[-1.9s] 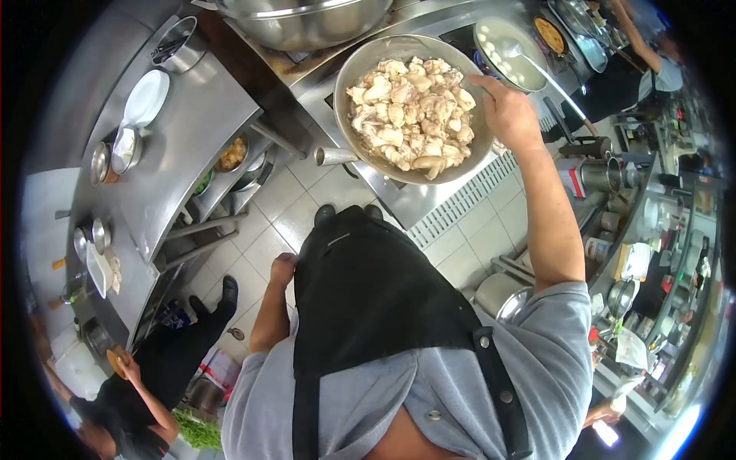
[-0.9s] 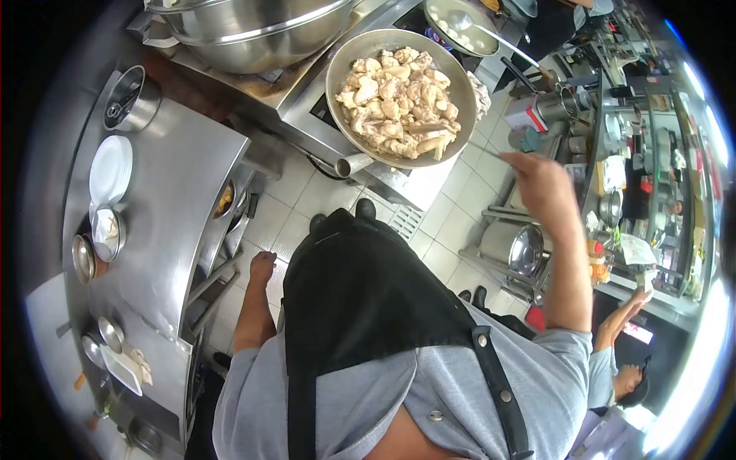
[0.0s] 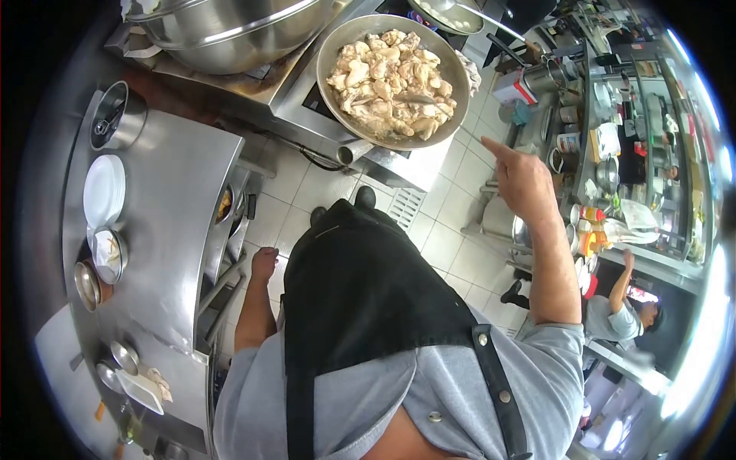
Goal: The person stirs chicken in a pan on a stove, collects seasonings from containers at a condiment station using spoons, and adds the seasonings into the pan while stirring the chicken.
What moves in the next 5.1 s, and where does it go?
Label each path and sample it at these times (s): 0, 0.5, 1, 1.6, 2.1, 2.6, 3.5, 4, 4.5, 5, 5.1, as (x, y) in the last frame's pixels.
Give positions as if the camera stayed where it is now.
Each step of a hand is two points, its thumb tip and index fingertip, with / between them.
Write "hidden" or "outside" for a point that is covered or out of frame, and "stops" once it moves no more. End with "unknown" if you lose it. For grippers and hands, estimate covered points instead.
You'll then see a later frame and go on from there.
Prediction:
slotted metal spoon with teal handle: (454, 124) (426, 129) (445, 120) (402, 101) (464, 106) (444, 100) (443, 106) stops
left hand: (274, 251)/(273, 252) (277, 253)/(276, 255) (277, 258)/(275, 261) (279, 261)/(276, 262) (282, 260)/(282, 263) (297, 255)/(294, 253) (495, 228)/(490, 222) (552, 226)/(550, 223) (533, 217)/(528, 211) (469, 220)/(458, 222) (458, 221)/(448, 222)
right hand: (505, 164)/(482, 140) (470, 162)/(448, 141) (491, 158)/(469, 139) (458, 134)/(430, 111) (494, 147)/(484, 129) (476, 140)/(467, 122) (507, 295)/(506, 292) (573, 259)/(574, 257) (581, 238)/(580, 234) (572, 186)/(568, 175) (559, 180)/(553, 165)

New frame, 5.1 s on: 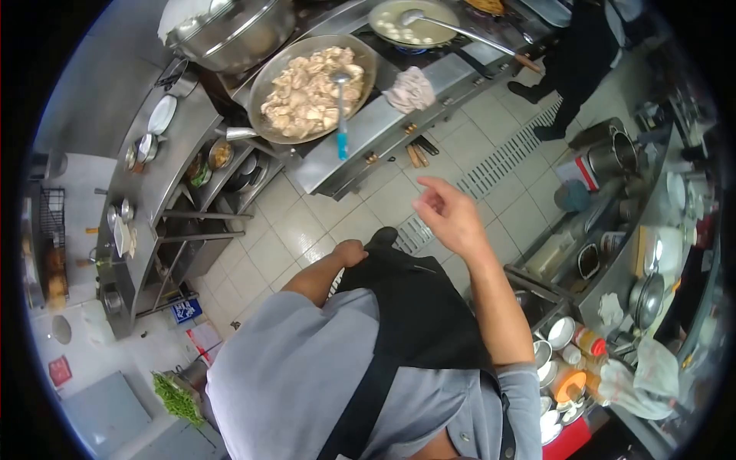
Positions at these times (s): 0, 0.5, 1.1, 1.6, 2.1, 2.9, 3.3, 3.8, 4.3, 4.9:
slotted metal spoon with teal handle: (342, 110) (354, 97) (514, 232) (514, 419) (503, 425) (513, 408) (517, 407) (522, 394) (518, 400) (517, 400)
small metal seasoning spoon: (508, 361) (508, 361) (508, 361) (511, 358) (517, 388) (545, 361) (547, 362) (560, 379) (552, 376) (558, 370)
left hand: (364, 254)/(357, 252) (301, 260)/(299, 262) (421, 223)/(424, 218) (521, 357)/(528, 347) (524, 394)/(526, 394) (556, 359)/(551, 360) (556, 355)/(553, 356) (568, 373)/(564, 372) (557, 371)/(554, 367) (565, 360)/(562, 359)
right hand: (414, 206)/(418, 183) (344, 131)/(352, 118) (498, 290)/(500, 284) (485, 432)/(486, 428) (479, 436)/(483, 434) (489, 423)/(490, 418) (494, 422)/(495, 417) (503, 411)/(504, 405) (499, 416)/(500, 410) (497, 416)/(499, 411)

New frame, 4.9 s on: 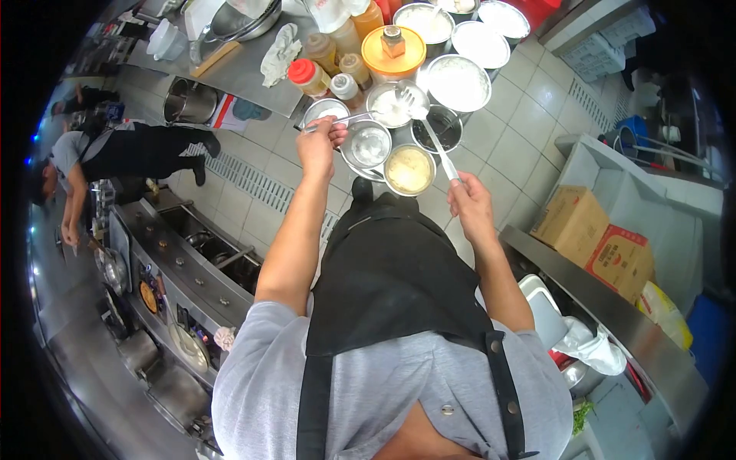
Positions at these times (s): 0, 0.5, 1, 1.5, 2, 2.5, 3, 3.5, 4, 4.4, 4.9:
slotted metal spoon with teal handle: (432, 135) (415, 135) (430, 137) (434, 137) (421, 134) (419, 131) (410, 146) (233, 240) (224, 407) (229, 413) (212, 407)
small metal seasoning spoon: (345, 118) (342, 109) (365, 119) (344, 116) (336, 111) (354, 121) (322, 129) hidden hidden hidden hidden
left hand: (326, 118)/(332, 118) (320, 114)/(328, 114) (353, 113)/(356, 117) (322, 115)/(329, 115) (312, 116)/(319, 116) (347, 126)/(342, 123) (359, 243)/(352, 242) (337, 272)/(333, 273) (348, 340)/(354, 340) (386, 353)/(388, 353) (365, 356)/(370, 351)
right hand: (450, 181)/(445, 175) (436, 176)/(432, 171) (448, 180)/(443, 174) (450, 180)/(446, 175) (442, 178)/(437, 173) (447, 176)/(440, 169) (448, 188)/(442, 183) (283, 245)/(281, 241) (232, 397)/(231, 393) (225, 403)/(223, 403) (200, 409)/(198, 405)

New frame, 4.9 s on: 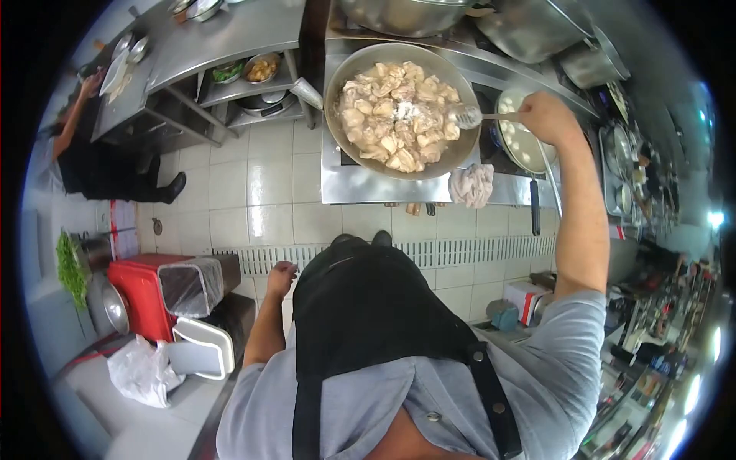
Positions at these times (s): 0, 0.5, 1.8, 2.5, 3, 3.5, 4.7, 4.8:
slotted metal spoon with teal handle: (492, 116) (455, 126) (465, 113) (438, 122) (457, 133) (458, 146) (424, 112) (435, 111)
left hand: (290, 266)/(289, 268) (296, 297)/(295, 299) (283, 272)/(282, 274) (287, 282)/(286, 283) (296, 262)/(294, 264) (313, 251)/(309, 254) (223, 188)/(221, 192) (223, 181)/(222, 186)
right hand: (521, 114)/(522, 115) (473, 134)/(472, 139) (506, 121)/(498, 116) (445, 132)/(445, 134) (495, 171)/(492, 159) (497, 174)/(483, 160) (436, 125)/(435, 129) (449, 127)/(449, 131)

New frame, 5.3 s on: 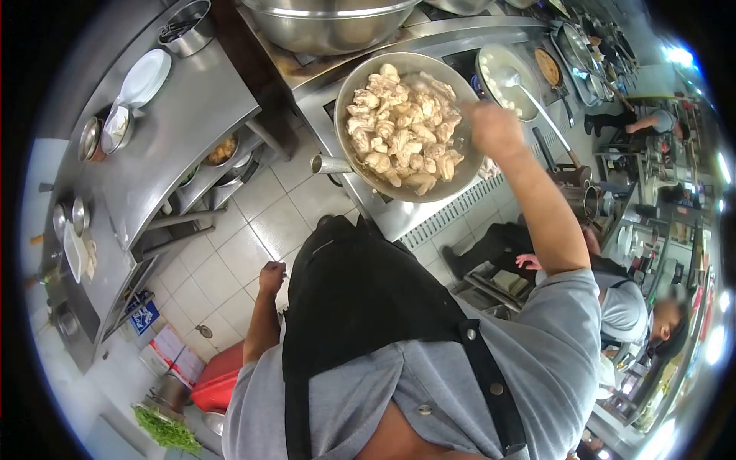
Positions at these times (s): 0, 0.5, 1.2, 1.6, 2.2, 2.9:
slotted metal spoon with teal handle: (453, 101) (507, 106) (475, 137) (476, 108) (471, 128) (425, 151)
left hand: (280, 263)/(280, 265) (282, 269)/(281, 272) (283, 277)/(283, 280) (287, 262)/(286, 264) (285, 273)/(285, 277) (298, 251)/(296, 253)
right hand: (474, 120)/(466, 114) (534, 119)/(532, 113) (499, 149)/(493, 146) (502, 123)/(497, 116) (500, 153)/(491, 143) (474, 173)/(457, 163)

